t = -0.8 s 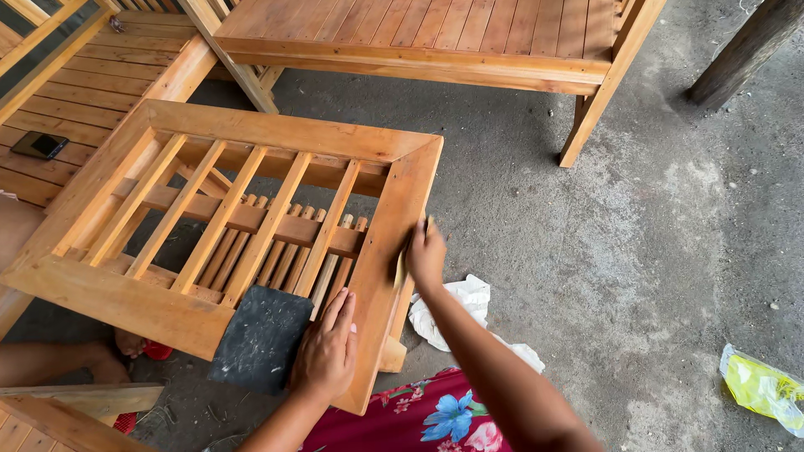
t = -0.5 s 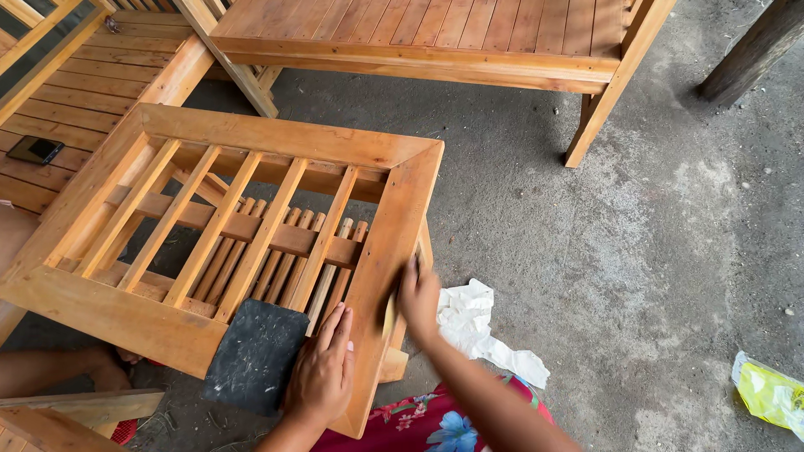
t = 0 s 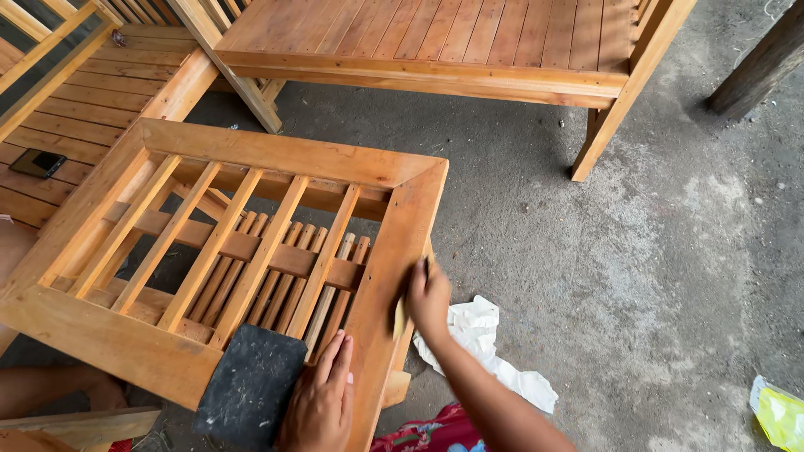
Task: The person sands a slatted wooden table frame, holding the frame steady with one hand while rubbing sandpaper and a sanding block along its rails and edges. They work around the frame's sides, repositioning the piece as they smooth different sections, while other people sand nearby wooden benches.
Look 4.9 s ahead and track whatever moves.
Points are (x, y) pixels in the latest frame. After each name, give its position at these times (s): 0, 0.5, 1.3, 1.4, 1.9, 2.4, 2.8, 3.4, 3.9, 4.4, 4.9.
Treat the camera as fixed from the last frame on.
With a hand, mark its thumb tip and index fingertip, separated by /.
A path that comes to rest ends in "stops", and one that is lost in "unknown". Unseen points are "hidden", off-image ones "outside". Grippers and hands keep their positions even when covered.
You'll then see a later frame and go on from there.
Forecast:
yellow sandpaper piece: (402, 311) (415, 275) (479, 197) (488, 187) (484, 178) (449, 269) (448, 262) (458, 251) (452, 288) (444, 295) (436, 303)
left hand: (349, 375)/(345, 337) (347, 384)/(348, 342) (360, 369)/(356, 331) (361, 367)/(355, 330) (365, 364)/(360, 327) (368, 359)/(361, 322) (368, 366)/(362, 329) (364, 364)/(360, 327) (349, 356)/(356, 325) (297, 393)/(299, 364) (325, 373)/(324, 346)
right hand: (421, 257)/(420, 264) (433, 221)/(432, 228) (466, 168)/(450, 145) (460, 188)/(443, 160) (445, 172)/(431, 145) (437, 283)/(420, 258) (441, 275)/(425, 248) (440, 270)/(421, 244) (425, 316)/(404, 290) (408, 359)/(379, 330) (385, 355)/(368, 332)

